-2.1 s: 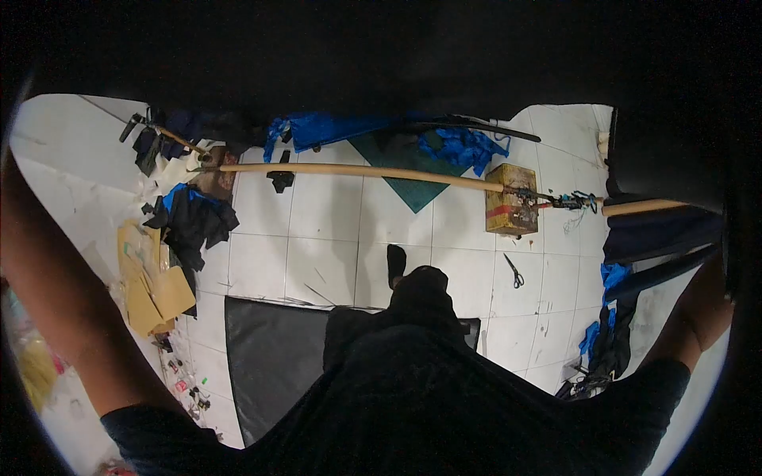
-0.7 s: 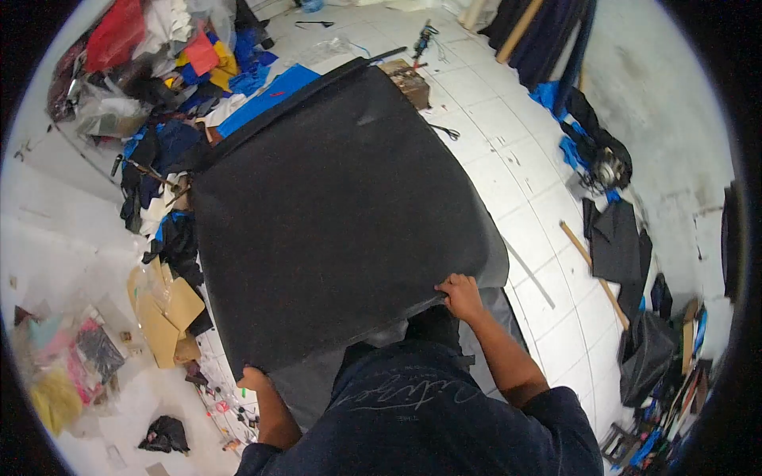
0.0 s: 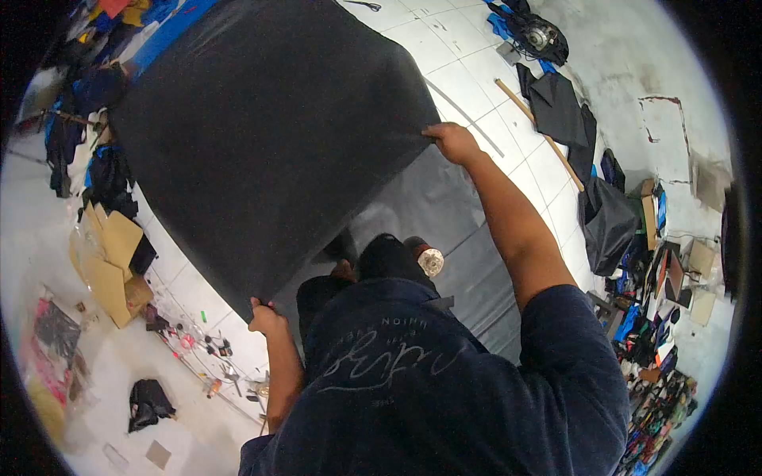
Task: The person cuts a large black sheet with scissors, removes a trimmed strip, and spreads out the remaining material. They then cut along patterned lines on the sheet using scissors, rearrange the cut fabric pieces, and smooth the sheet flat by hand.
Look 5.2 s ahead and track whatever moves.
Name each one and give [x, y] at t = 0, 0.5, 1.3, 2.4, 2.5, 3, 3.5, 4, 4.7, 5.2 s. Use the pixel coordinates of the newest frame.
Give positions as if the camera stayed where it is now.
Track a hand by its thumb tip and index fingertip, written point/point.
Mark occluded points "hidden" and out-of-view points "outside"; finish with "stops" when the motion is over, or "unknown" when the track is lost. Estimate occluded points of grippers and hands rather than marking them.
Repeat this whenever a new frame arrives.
large black sheet: [268, 137] [312, 182] [294, 150] [294, 150] [294, 150] [386, 200] [378, 201] [381, 195] [377, 215] [382, 212]
red cylindrical weight with a worn pale top: [427, 259] [427, 259] [427, 259] [427, 259] [426, 260] [421, 262] [440, 294] [447, 298] stops
left hand: [254, 298]/[255, 312] [313, 348]/[309, 358] [404, 384]/[394, 382] [395, 359]/[395, 360] [391, 340]/[389, 341] [369, 312]/[366, 309] [359, 305]/[360, 303] [347, 310]/[351, 308] [341, 320]/[340, 319] [354, 319]/[352, 318]
right hand: [439, 139]/[425, 132] [476, 221]/[464, 214] [467, 353]/[463, 344] [456, 293]/[456, 286] [442, 278]/[442, 267] [432, 270]/[430, 261] [446, 300]/[443, 293] [451, 278]/[448, 271] [460, 220]/[462, 217] [473, 220]/[478, 220]

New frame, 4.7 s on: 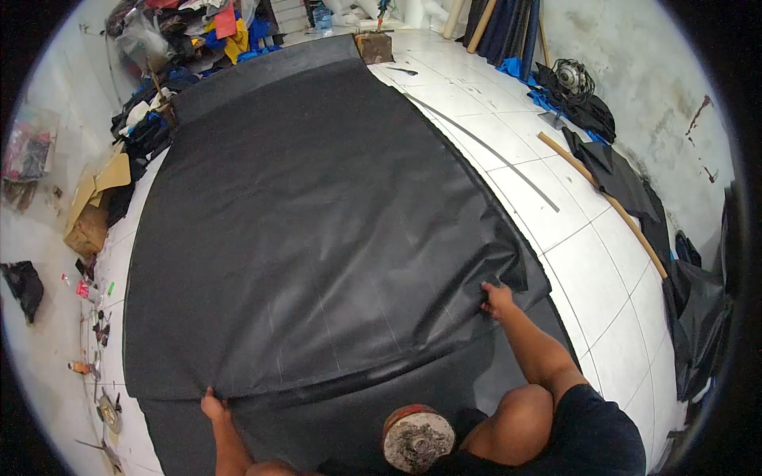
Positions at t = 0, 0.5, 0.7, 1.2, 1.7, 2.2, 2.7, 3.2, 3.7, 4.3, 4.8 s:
large black sheet: [316, 208] [327, 212] [346, 222] [370, 229] [370, 222] [366, 253] [278, 282] [250, 282] [300, 257] [318, 225] [281, 219]
red cylindrical weight with a worn pale top: [418, 438] [418, 438] [418, 438] [418, 438] [418, 438] [418, 438] [418, 438] [418, 438] [424, 429] [417, 415] [406, 330]
left hand: [210, 387]/[212, 387] [231, 402]/[233, 402] [226, 398]/[232, 399] [226, 398]/[229, 401] [232, 403]/[221, 398] [224, 398]/[226, 403] [226, 396]/[231, 404] [223, 400]/[228, 405] [233, 402]/[228, 400] [219, 408]/[204, 407] [219, 411]/[204, 408]
right hand: [483, 281]/[491, 283] [511, 293]/[522, 296] [523, 288]/[522, 295] [524, 296]/[524, 306] [529, 293]/[546, 281] [515, 295]/[526, 277] [460, 337]/[453, 318] [468, 336]/[458, 316] [418, 416]/[413, 394] [411, 420]/[423, 402] [400, 329]/[412, 313]

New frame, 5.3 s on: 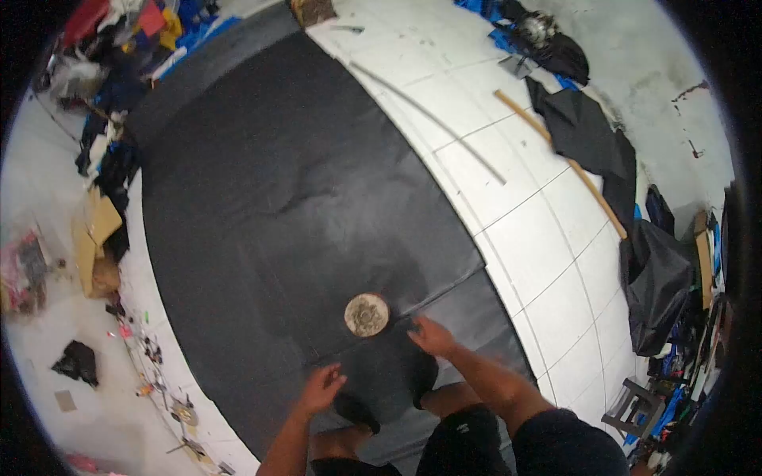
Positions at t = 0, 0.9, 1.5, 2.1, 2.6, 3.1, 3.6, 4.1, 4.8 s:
large black sheet: [292, 178] [292, 178] [292, 178] [292, 178] [292, 178] [292, 178] [270, 109] [272, 93] [286, 107]
left hand: [340, 378]/[333, 367] [383, 192]/[363, 198] [419, 47]/[407, 58] outside outside [373, 23]/[373, 29] [327, 65]/[325, 67] [342, 80]/[343, 86] [373, 122]/[379, 131]
right hand: [411, 338]/[417, 321] [633, 313]/[627, 324] [622, 120]/[625, 125] outside outside [322, 15]/[327, 18] [295, 37]/[297, 38] [271, 24]/[270, 25] [301, 39]/[303, 40]

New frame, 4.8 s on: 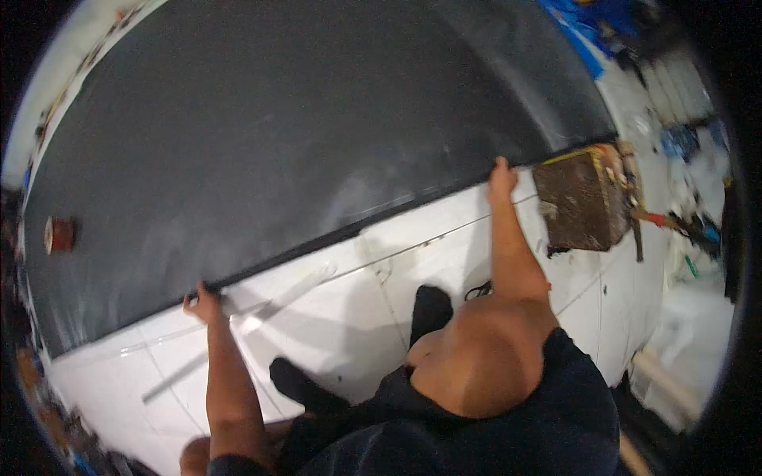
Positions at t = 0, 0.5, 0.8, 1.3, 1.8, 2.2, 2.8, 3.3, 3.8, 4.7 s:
large black sheet: [286, 119] [265, 142] [235, 114] [190, 129] [145, 151] [147, 153] [250, 92] stops
black-handled scissors: [480, 290] [480, 290] [480, 290] [480, 290] [485, 283] [491, 276] [502, 261] [447, 245] [397, 275] [379, 270]
left hand: [194, 283]/[187, 286] [203, 275]/[179, 291] [212, 267]/[189, 282] [188, 284]/[190, 307] [187, 281]/[197, 279] [186, 283]/[197, 285] [191, 275]/[199, 276] [247, 261]/[221, 250] [350, 240]/[348, 221] [349, 241]/[348, 223]
right hand: [496, 156]/[497, 162] [474, 169]/[483, 179] [481, 168]/[482, 175] [352, 234]/[347, 203] [391, 246]/[381, 219] [461, 291]/[469, 269] [437, 332]/[454, 309] [407, 292]/[426, 270] [423, 332]/[414, 314] [372, 286]/[382, 293]

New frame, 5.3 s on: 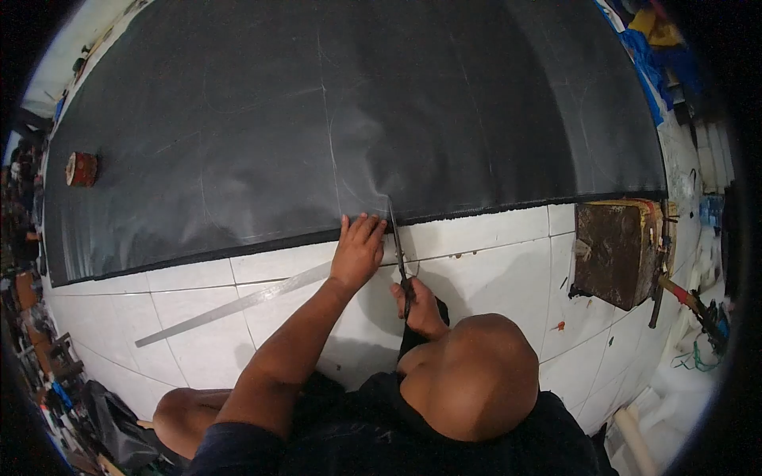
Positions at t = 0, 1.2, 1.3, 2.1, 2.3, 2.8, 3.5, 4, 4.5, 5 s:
black-handled scissors: [400, 259] [386, 189] [385, 184] [378, 135] [374, 119] [364, 74] [356, 25] [356, 10] [355, 1] outside
left hand: [379, 244]/[384, 223] [374, 261]/[379, 229] [374, 260]/[379, 228] [388, 260]/[384, 218] [401, 257]/[393, 217] [395, 254]/[394, 214] [396, 253]/[395, 211] [400, 245]/[393, 202] [368, 61]/[338, 40] [367, 67]/[337, 47]
right hand: [391, 286]/[400, 297] [379, 209]/[380, 229] [379, 209]/[380, 229] [372, 156]/[380, 182] [370, 149]/[377, 172] [360, 96]/[366, 120] [348, 33]/[355, 53] [347, 12]/[352, 31] [349, 12]/[355, 30] [352, 9]/[355, 23]

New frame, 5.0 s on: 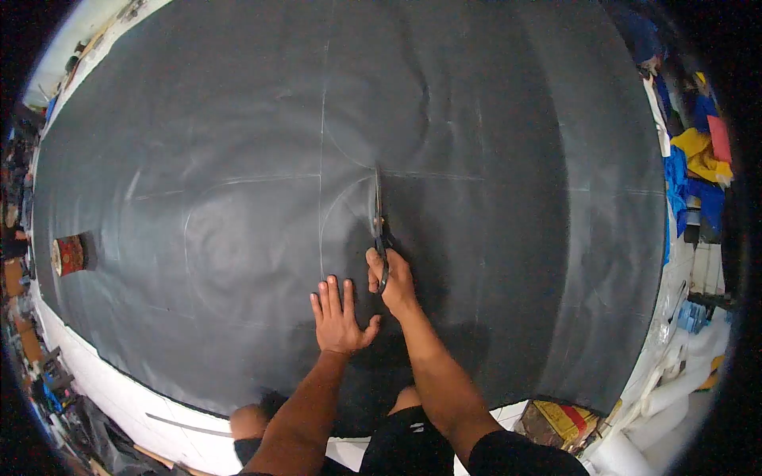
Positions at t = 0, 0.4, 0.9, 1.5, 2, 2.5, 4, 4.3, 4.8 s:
black-handled scissors: [379, 228] [377, 175] [374, 105] [374, 62] [373, 58] [371, 7] outside [432, 40] [482, 231]
left hand: [376, 318]/[344, 282] [376, 318]/[345, 284] [376, 321]/[345, 285] [374, 310]/[347, 283] [343, 84]/[322, 63] [343, 85]/[322, 63] [344, 89]/[322, 71] [341, 88]/[320, 69] [354, 91]/[326, 69]
right hand: [371, 249]/[372, 266] [366, 190]/[371, 216] [363, 116]/[369, 143] [362, 66]/[365, 96] [362, 68]/[364, 92] [361, 12]/[365, 32] outside [412, 54]/[426, 57] [460, 242]/[490, 242]

